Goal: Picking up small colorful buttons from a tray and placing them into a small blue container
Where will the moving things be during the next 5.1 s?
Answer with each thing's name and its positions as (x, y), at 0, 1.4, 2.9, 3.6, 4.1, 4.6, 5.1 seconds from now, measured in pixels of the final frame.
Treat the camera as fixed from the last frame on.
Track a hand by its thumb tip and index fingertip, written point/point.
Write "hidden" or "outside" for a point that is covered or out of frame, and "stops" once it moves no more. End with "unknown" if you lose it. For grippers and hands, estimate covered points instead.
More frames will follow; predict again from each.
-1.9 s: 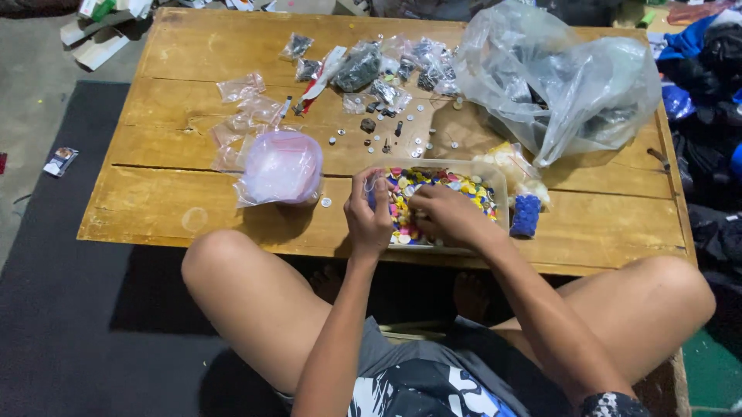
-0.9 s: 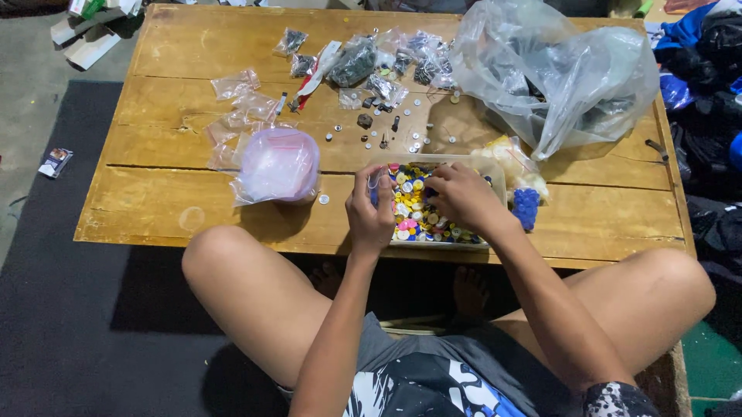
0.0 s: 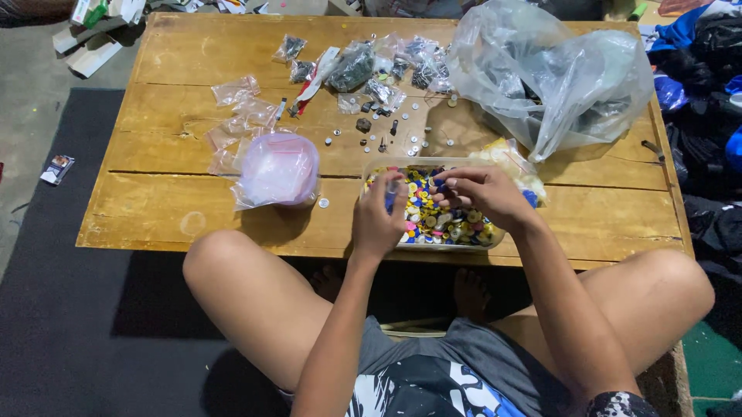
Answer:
small clear zip bag of blue buttons: (391, 196) (404, 197) (414, 204) (406, 200) (405, 199) (417, 203) (416, 201)
left hand: (405, 186)/(402, 176) (420, 197)/(416, 181) (433, 206)/(428, 193) (422, 192)/(414, 185) (427, 194)/(417, 189) (424, 213)/(425, 195) (427, 216)/(430, 186)
right hand: (448, 183)/(438, 178) (451, 185)/(444, 173) (451, 190)/(446, 182) (440, 215)/(439, 209) (446, 190)/(438, 180) (437, 187)/(430, 182) (439, 191)/(432, 186)

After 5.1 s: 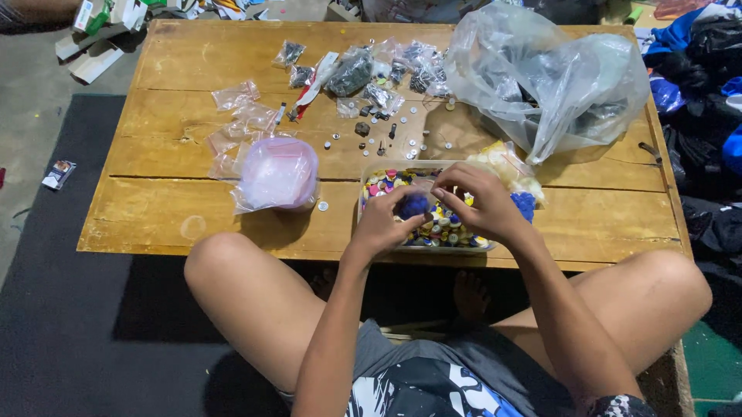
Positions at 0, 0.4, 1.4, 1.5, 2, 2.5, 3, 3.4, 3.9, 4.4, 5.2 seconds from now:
left hand: (424, 218)/(427, 188) (422, 215)/(421, 194) (419, 204)/(419, 194) (420, 205)/(421, 194) (425, 201)/(411, 192) (431, 203)/(420, 193) (431, 210)/(423, 192) (424, 196)/(417, 188) stops
right hand: (436, 193)/(429, 188) (435, 193)/(429, 187) (429, 191)/(423, 187) (432, 191)/(420, 181) (457, 223)/(457, 216) (459, 206)/(452, 199) (458, 188)/(448, 179) (444, 221)/(440, 202) (436, 209)/(431, 196) (463, 202)/(444, 179) (456, 199)/(445, 187)

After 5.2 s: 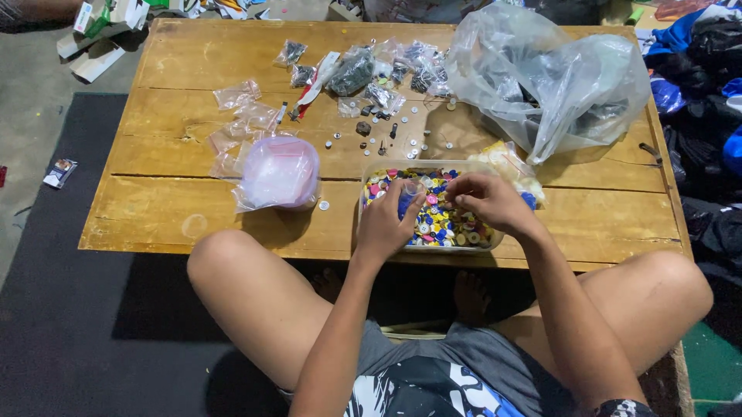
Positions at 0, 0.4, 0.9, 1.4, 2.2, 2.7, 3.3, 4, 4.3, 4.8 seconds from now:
small clear zip bag of blue buttons: (407, 199) (407, 199) (408, 199) (408, 200) (409, 199) (409, 200) (410, 201) (419, 209) (417, 210) (404, 194)
left hand: (424, 198)/(413, 189) (425, 197)/(413, 189) (424, 198)/(413, 188) (425, 198)/(413, 187) (425, 199)/(414, 188) (425, 199)/(414, 190) (427, 201)/(416, 190) (428, 222)/(425, 194) (428, 229)/(430, 190) (420, 202)/(415, 183)
right hand: (456, 200)/(445, 189) (457, 210)/(444, 193) (452, 190)/(446, 181) (441, 198)/(437, 189) (446, 195)/(444, 180) (467, 190)/(461, 182) (461, 203)/(453, 193) (442, 198)/(431, 185) (447, 185)/(432, 176) (444, 216)/(440, 209)

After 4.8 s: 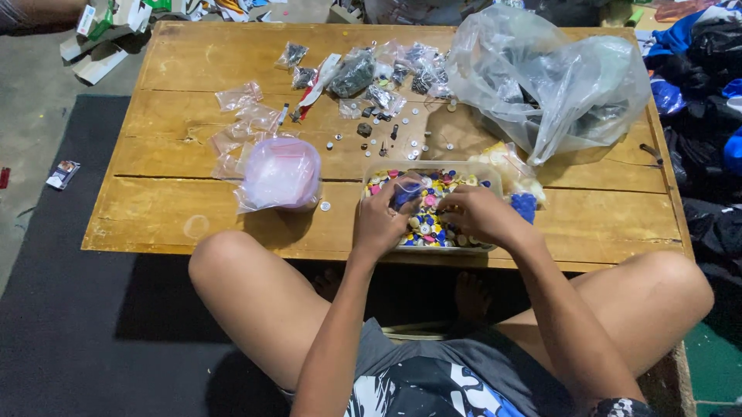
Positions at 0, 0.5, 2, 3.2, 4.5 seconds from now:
small clear zip bag of blue buttons: (405, 195) (398, 193) (414, 208) (407, 205) (419, 201)
left hand: (421, 202)/(416, 184) (415, 198)/(407, 173) (437, 216)/(428, 199) (431, 204)/(421, 200) (422, 214)/(428, 199)
right hand: (445, 217)/(440, 210) (455, 211)/(441, 204) (451, 188)/(444, 175) (446, 205)/(440, 200) (440, 195)/(432, 190)

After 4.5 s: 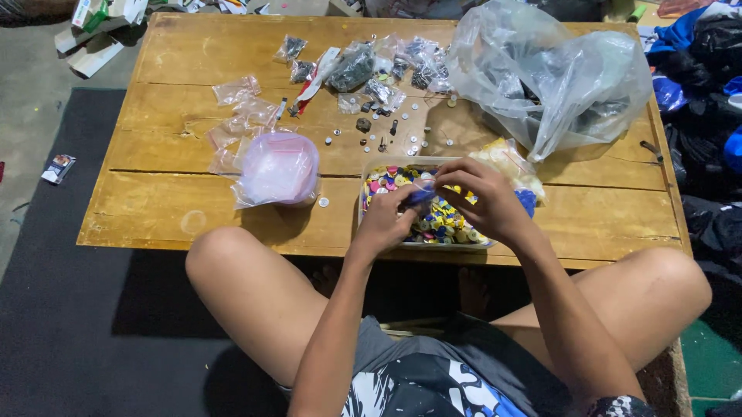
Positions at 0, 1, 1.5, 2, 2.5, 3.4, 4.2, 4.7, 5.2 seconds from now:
small clear zip bag of blue buttons: (417, 196) (398, 190) (399, 189) (411, 198) (398, 191) (405, 195) (419, 207) (416, 202) (401, 190)
left hand: (421, 209)/(427, 194) (415, 190)/(409, 178) (417, 191)/(409, 180) (429, 207)/(423, 190) (411, 185)/(415, 183) (417, 190)/(418, 185) (419, 223)/(429, 190) (425, 212)/(430, 191) (419, 188)/(413, 176)
right hand: (439, 190)/(431, 184) (428, 213)/(423, 204) (451, 199)/(440, 194) (438, 186)/(434, 173) (430, 192)/(426, 182) (441, 185)/(437, 176) (440, 184)/(430, 176) (442, 196)/(434, 192) (450, 180)/(440, 159)

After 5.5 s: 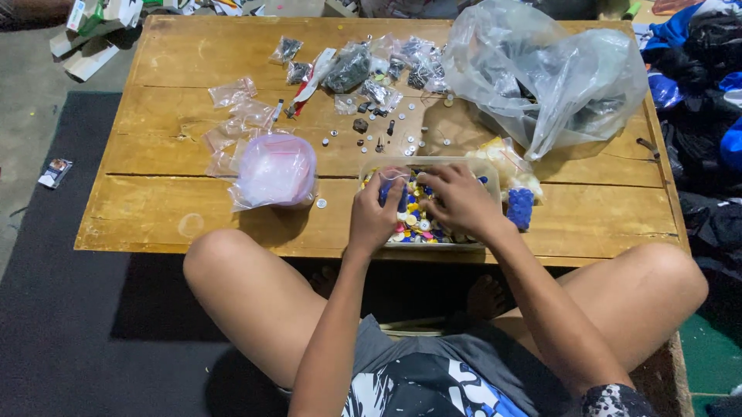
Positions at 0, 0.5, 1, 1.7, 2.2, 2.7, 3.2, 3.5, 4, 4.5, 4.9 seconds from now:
small clear zip bag of blue buttons: (393, 190) (394, 189) (394, 188) (395, 189) (400, 191) (411, 203) (410, 198) (406, 188) (402, 187) (389, 184) (393, 186)
left hand: (400, 180)/(402, 176) (403, 182)/(405, 182) (402, 182)/(403, 178) (405, 182)/(405, 185) (415, 188)/(411, 184) (436, 207)/(424, 196) (429, 200)/(426, 187) (421, 203)/(413, 168) (420, 199)/(405, 164) (403, 189)/(395, 168) (407, 184)/(403, 169)
right hand: (423, 205)/(416, 178) (437, 200)/(428, 188) (445, 190)/(437, 166) (441, 192)/(436, 182) (444, 189)/(441, 182) (437, 186)/(427, 177) (434, 184)/(424, 175) (443, 178)/(438, 167) (425, 212)/(419, 197) (448, 187)/(438, 177) (442, 235)/(434, 192)

